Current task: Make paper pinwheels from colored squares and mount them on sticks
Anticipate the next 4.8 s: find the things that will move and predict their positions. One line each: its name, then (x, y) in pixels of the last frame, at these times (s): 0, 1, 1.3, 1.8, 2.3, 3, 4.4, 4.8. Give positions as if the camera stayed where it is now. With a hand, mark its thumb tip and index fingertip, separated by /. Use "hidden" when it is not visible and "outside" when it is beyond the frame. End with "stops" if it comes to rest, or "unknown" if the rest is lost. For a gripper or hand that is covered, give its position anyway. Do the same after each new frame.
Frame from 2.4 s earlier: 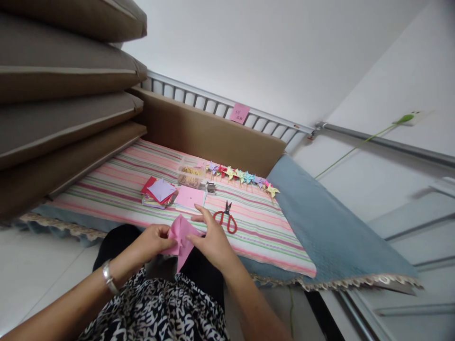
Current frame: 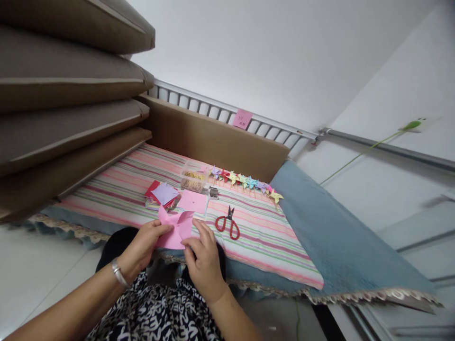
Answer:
pink paper pinwheel: (175, 228) (179, 235) (178, 236) (183, 244) (187, 249) (182, 237) (176, 233) (183, 237)
left hand: (179, 225)/(177, 226) (184, 237)/(184, 234) (183, 237)/(185, 235) (182, 246)/(180, 245) unknown
right hand: (191, 245)/(180, 243) (188, 239)/(184, 241) (189, 239)/(184, 241) (193, 242)/(194, 219) (193, 248)/(187, 220) (185, 235)/(193, 214) (190, 251)/(184, 246) (191, 247)/(186, 248)

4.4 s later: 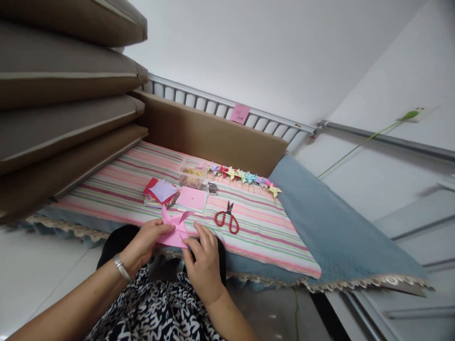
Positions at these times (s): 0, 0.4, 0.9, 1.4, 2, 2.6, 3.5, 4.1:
pink paper pinwheel: (175, 229) (181, 232) stops
left hand: (179, 226)/(178, 226) (185, 233)/(182, 232) (185, 235)/(181, 234) (187, 237)/(183, 237) (184, 233)/(181, 233) (189, 240)/(185, 240) (183, 233)/(183, 233) (186, 233)/(184, 235)
right hand: (190, 246)/(183, 242) (190, 242)/(185, 243) (190, 244)/(186, 247) (189, 240)/(186, 242) (191, 247)/(187, 248) (193, 240)/(188, 242) (199, 234)/(201, 226) (185, 236)/(185, 238)

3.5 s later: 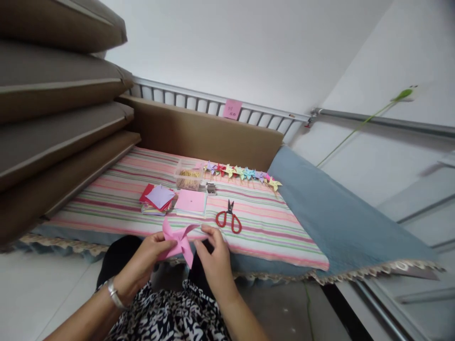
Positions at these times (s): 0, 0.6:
right hand: (197, 241)/(199, 232) (184, 244)/(184, 246)

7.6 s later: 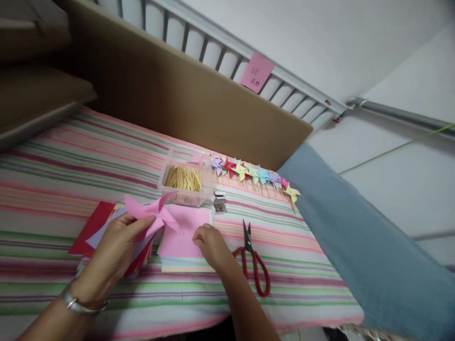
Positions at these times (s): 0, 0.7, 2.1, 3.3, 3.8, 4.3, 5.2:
pink paper pinwheel: (154, 215) (178, 228) (181, 231) (188, 236) (185, 238) (185, 238) (178, 240)
small metal pin: (194, 239) (186, 239) (184, 238) (189, 240) hidden hidden hidden
left hand: (158, 216)/(156, 221) (176, 225)/(173, 225) (188, 233)/(189, 228) (192, 238)/(193, 232) unknown
right hand: (198, 240)/(192, 244) (190, 238)/(185, 242) (187, 239)/(185, 240) (191, 239)/(196, 244) (189, 241)/(196, 246) (190, 239)/(194, 242) (203, 184)/(200, 184)

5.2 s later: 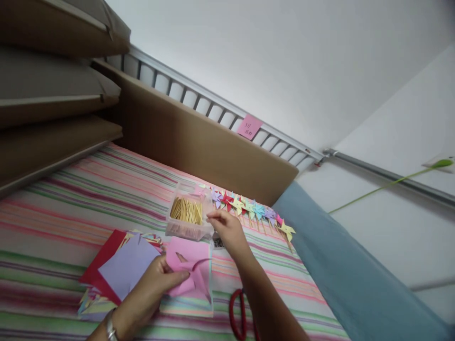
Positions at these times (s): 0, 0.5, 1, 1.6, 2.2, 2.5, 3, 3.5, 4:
pink paper pinwheel: (189, 270) (173, 262) (178, 267) (189, 295) (197, 287) (193, 286) stops
thin wooden stick: hidden hidden (191, 186) (201, 261) (200, 269) (197, 271) stops
left hand: (196, 271)/(198, 270) (180, 264)/(182, 257) (182, 260)/(183, 258) (191, 295)/(187, 296) (190, 284)/(199, 283) (184, 275)/(194, 276) stops
right hand: (209, 218)/(206, 218) (176, 203)/(180, 203) (189, 187)/(191, 189) (203, 266)/(199, 265) (205, 270)/(199, 270) (200, 272)/(197, 274) stops

